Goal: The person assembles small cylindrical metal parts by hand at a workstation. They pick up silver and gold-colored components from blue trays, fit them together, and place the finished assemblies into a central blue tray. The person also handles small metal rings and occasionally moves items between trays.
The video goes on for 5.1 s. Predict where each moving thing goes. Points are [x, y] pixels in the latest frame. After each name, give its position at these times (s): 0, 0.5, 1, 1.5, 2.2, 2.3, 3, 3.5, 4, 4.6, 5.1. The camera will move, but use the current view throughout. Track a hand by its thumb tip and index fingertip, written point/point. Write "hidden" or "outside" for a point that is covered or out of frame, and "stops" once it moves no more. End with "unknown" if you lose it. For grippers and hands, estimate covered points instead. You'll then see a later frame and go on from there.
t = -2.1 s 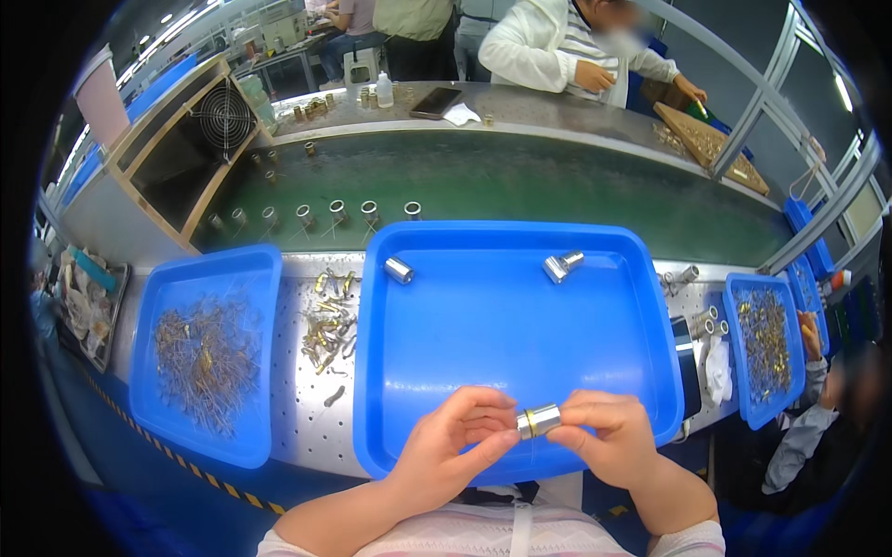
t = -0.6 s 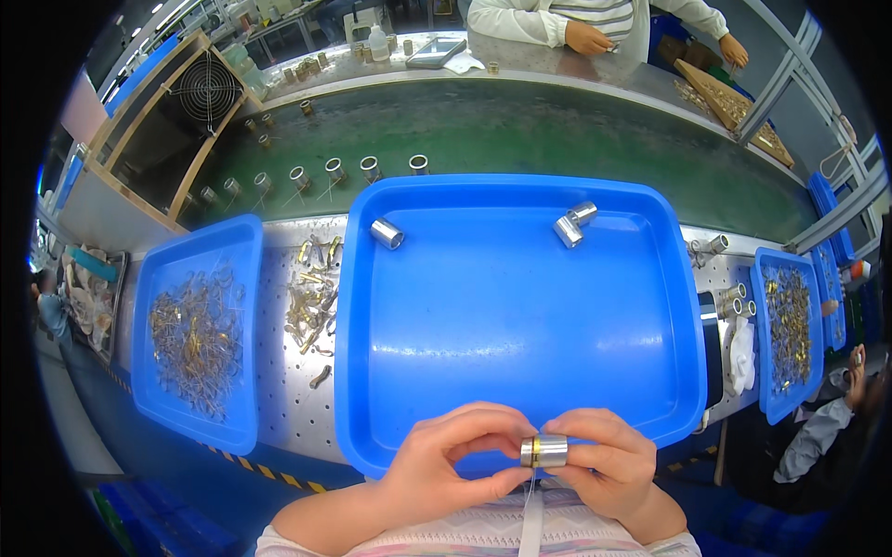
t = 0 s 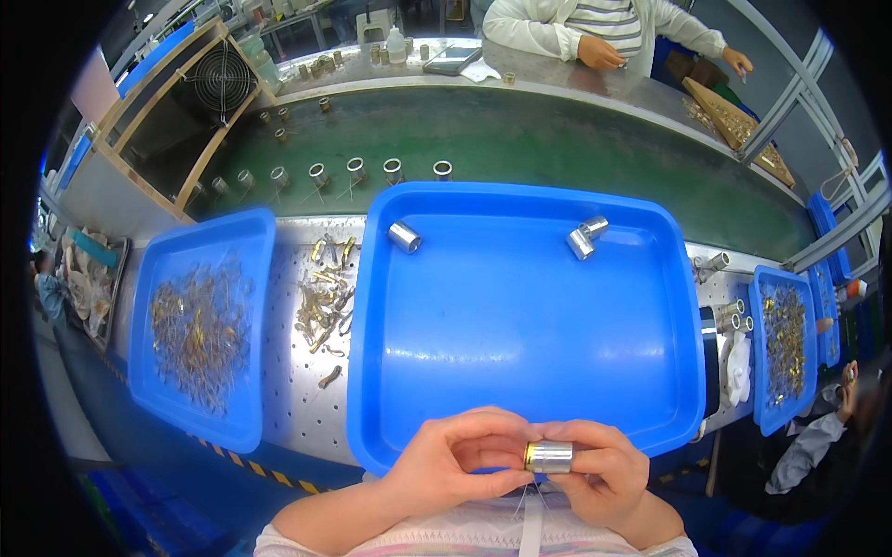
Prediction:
silver metal cylinder: [552, 457] [555, 377] [387, 347] stops
silver metal cylinder: [442, 171] [442, 171] [452, 172] [515, 371] [567, 436] [569, 437] [548, 441] [550, 438] [557, 442] [548, 447] [543, 447]
wire spring ring with gold strip: [530, 457] [404, 411] hidden hidden hidden hidden hidden hidden hidden hidden hidden
wire spring ring with gold strip: hidden hidden hidden [517, 373] [554, 437] [557, 438] [537, 438] [539, 438] [546, 441] [538, 446] [526, 447]
left hand: [520, 480]/[532, 431] [405, 443]/[399, 392] [254, 375]/[240, 349] [467, 416]/[476, 368] [533, 454]/[538, 417] [535, 457]/[541, 419] [532, 454]/[529, 424] [522, 451]/[524, 416] [525, 466]/[526, 413] [519, 470]/[526, 424] [514, 472]/[521, 422]
right hand: [537, 465]/[559, 457] [568, 366]/[586, 350] [461, 176]/[465, 169] [543, 378]/[539, 368] [569, 441]/[565, 434] [570, 440]/[565, 436] [550, 450]/[560, 449] [553, 447]/[562, 441] [551, 457]/[562, 443] [540, 464]/[549, 446] [534, 459]/[545, 446]

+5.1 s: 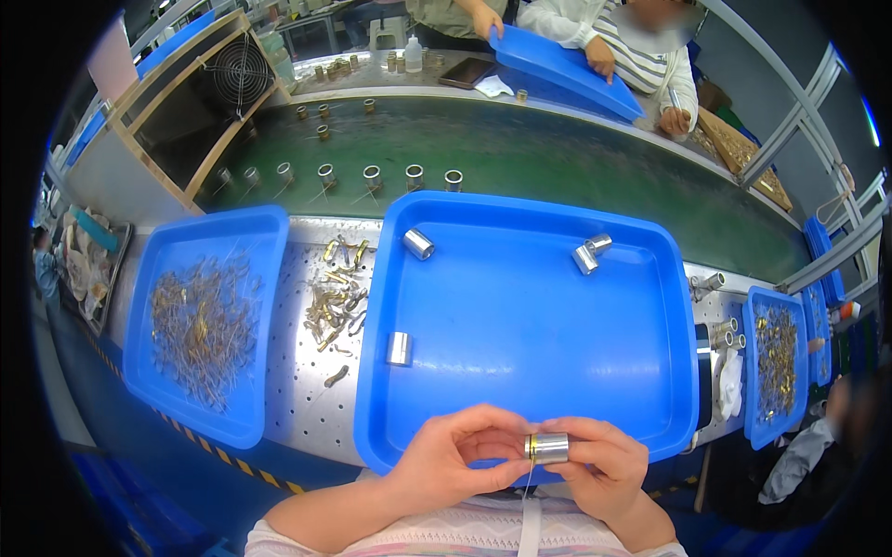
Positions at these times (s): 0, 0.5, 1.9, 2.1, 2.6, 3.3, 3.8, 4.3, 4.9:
silver metal cylinder: [549, 448] [542, 441] [404, 312] stops
silver metal cylinder: [453, 181] [453, 181] [563, 419] [573, 438] [579, 442] [559, 455] [549, 454] stops
wire spring ring with gold strip: [532, 448] [515, 441] hidden hidden hidden hidden hidden hidden hidden
wire spring ring with gold strip: hidden hidden [552, 421] [562, 439] [569, 442] [547, 454] [537, 452] stops
left hand: [520, 472]/[529, 425] [508, 462]/[512, 418] [534, 441]/[535, 390] [542, 452]/[557, 428] [548, 464]/[555, 417] [540, 473]/[550, 431] [526, 473]/[533, 429] [519, 468]/[529, 447] [522, 472]/[526, 452]
right hand: [539, 460]/[551, 448] [537, 457]/[546, 444] [570, 438]/[577, 422] [576, 451]/[581, 435] [571, 461]/[587, 443] [555, 466]/[568, 454] [543, 467]/[559, 452] [537, 469]/[551, 464] [542, 467]/[556, 460]

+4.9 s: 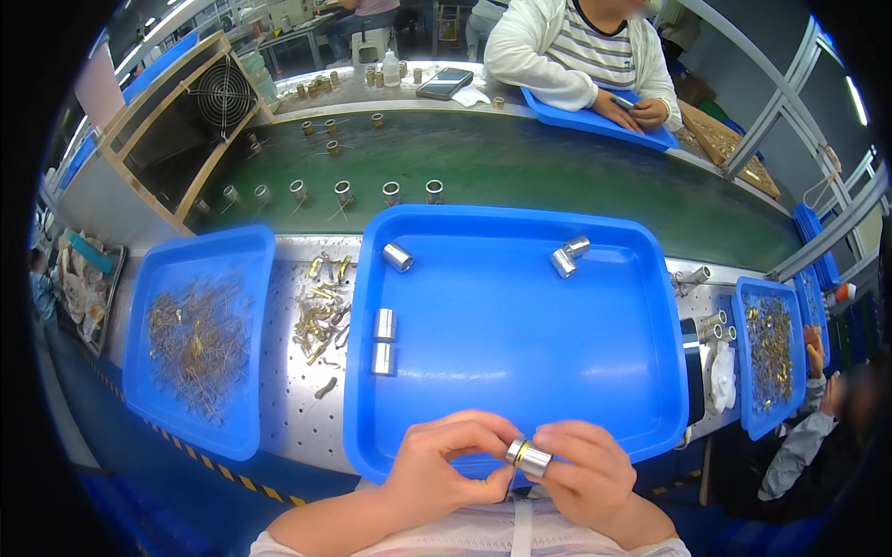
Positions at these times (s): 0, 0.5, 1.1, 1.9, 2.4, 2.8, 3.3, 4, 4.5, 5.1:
silver metal cylinder: [530, 458] [548, 497] [545, 516] [540, 507] [548, 491] [544, 482] [537, 484] stops
wire spring ring with gold strip: [520, 454] [538, 504] [533, 524] [531, 514] [539, 496] [534, 491] [529, 494] [523, 487] stops
left hand: [508, 473]/[510, 454] [516, 509]/[519, 491] [522, 525]/[518, 511] [516, 515]/[518, 499] [518, 502]/[513, 489] [509, 502]/[521, 490] [503, 499]/[514, 486] [508, 487]/[505, 473] stops
right hand: [528, 468]/[540, 461] [556, 512]/[553, 492] [558, 526]/[551, 505] [555, 518]/[549, 497] [556, 508]/[556, 485] [543, 497]/[550, 477] [535, 498]/[541, 478] [539, 485]/[540, 469] stops

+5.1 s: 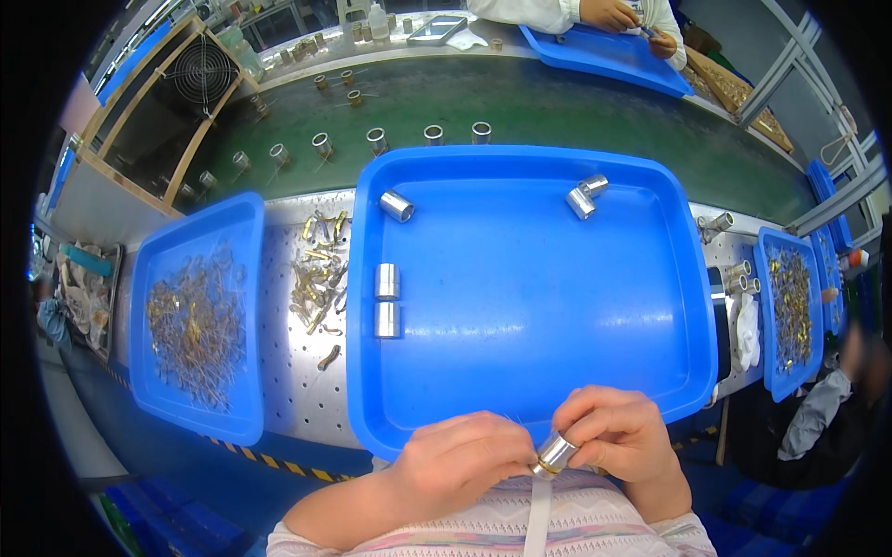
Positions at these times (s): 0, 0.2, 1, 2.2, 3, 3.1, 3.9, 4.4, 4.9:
silver metal cylinder: [555, 454] [557, 446] [551, 450] [556, 450] [560, 436] [562, 435] [563, 466] [565, 444] [572, 430]
wire spring ring with gold strip: [546, 464] [547, 456] [543, 461] [545, 458] [545, 436] [550, 437] [553, 476] [549, 445] [561, 430]
left hand: [527, 461]/[526, 449] [529, 460]/[529, 449] [514, 466]/[525, 452] [519, 462]/[527, 452] [523, 468]/[529, 416] [528, 461]/[529, 420] [529, 478]/[534, 457] [527, 460]/[539, 414] [538, 457]/[539, 405]
right hand: [562, 462]/[558, 443] [563, 453]/[561, 437] [556, 464]/[554, 440] [559, 466]/[561, 442] [563, 456]/[570, 432] [563, 457]/[569, 432] [572, 488]/[564, 464] [567, 460]/[575, 440] [562, 453]/[574, 429]

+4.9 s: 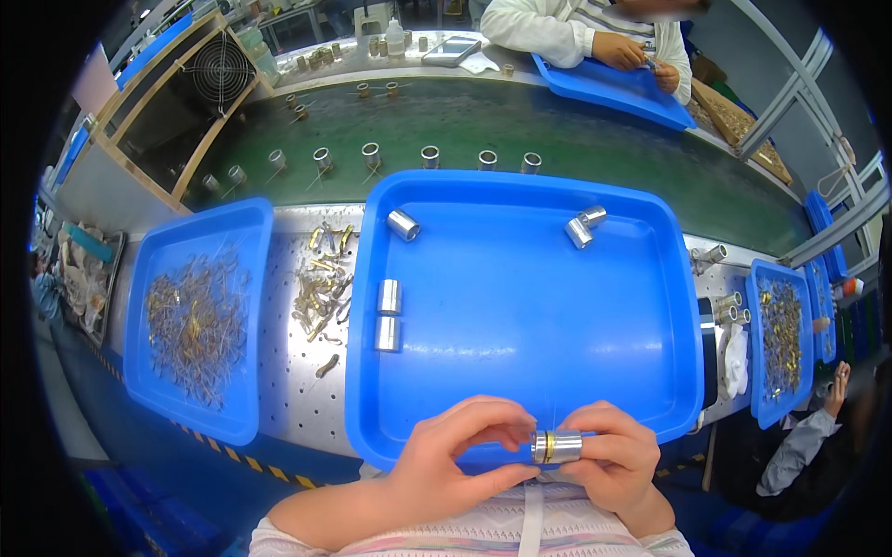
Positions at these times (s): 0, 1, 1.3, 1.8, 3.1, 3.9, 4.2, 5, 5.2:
silver metal cylinder: [559, 447] [545, 451] [541, 454] [528, 454] [549, 437] [608, 333] [615, 314] stops
wire spring ring with gold strip: [548, 447] [535, 451] [529, 453] [510, 452] [524, 436] [301, 364] hidden hidden hidden
left hand: [525, 471]/[529, 422] [524, 475]/[534, 426] [518, 477]/[530, 432] [509, 474]/[515, 425] [513, 456]/[525, 413] [305, 387]/[290, 347] [230, 316]/[217, 273] [260, 384]/[277, 368] [247, 365]/[245, 350]
right hand: [549, 469]/[561, 446] [534, 462]/[551, 450] [529, 462]/[553, 456] [525, 462]/[542, 455] [542, 448]/[560, 441] [622, 360]/[626, 351] [605, 431]/[611, 410] [582, 443]/[589, 417] [594, 438]/[599, 419]

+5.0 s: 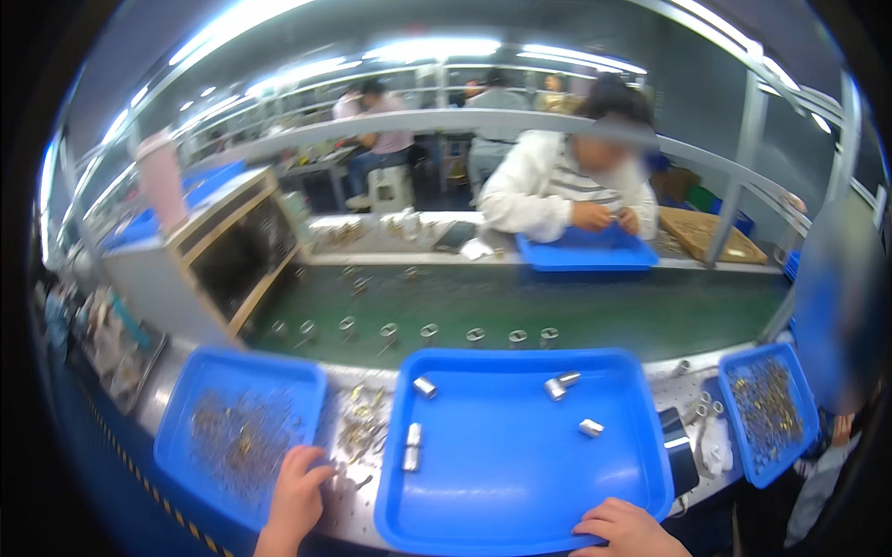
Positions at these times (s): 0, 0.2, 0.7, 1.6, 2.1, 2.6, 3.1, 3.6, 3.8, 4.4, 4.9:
silver metal cylinder: [549, 337] [549, 337] [549, 337] [549, 337] [549, 337] [549, 337] [549, 337] [549, 337] [549, 337] [590, 342] [596, 462]
pile of wire spring rings: [240, 439] [250, 426] [235, 423] [249, 420] [246, 410] [236, 414] stops
left hand: [319, 479]/[338, 469] [312, 463]/[314, 452] [259, 453]/[250, 429] [233, 375]/[230, 360] [246, 403]/[236, 381] [221, 453]/[211, 434] [194, 429]/[188, 412] [439, 548]/[458, 529] [434, 538]/[455, 525] [452, 548]/[471, 534] [537, 507]/[544, 477]
right hand: [577, 534]/[580, 513] [588, 531]/[590, 516] [579, 516]/[579, 509] [584, 515]/[584, 507] [585, 515]/[586, 508] [584, 514]/[582, 508] [582, 536]/[584, 525] [648, 484]/[642, 476] [635, 396]/[632, 389] [591, 337]/[596, 331] [605, 472]/[604, 462]

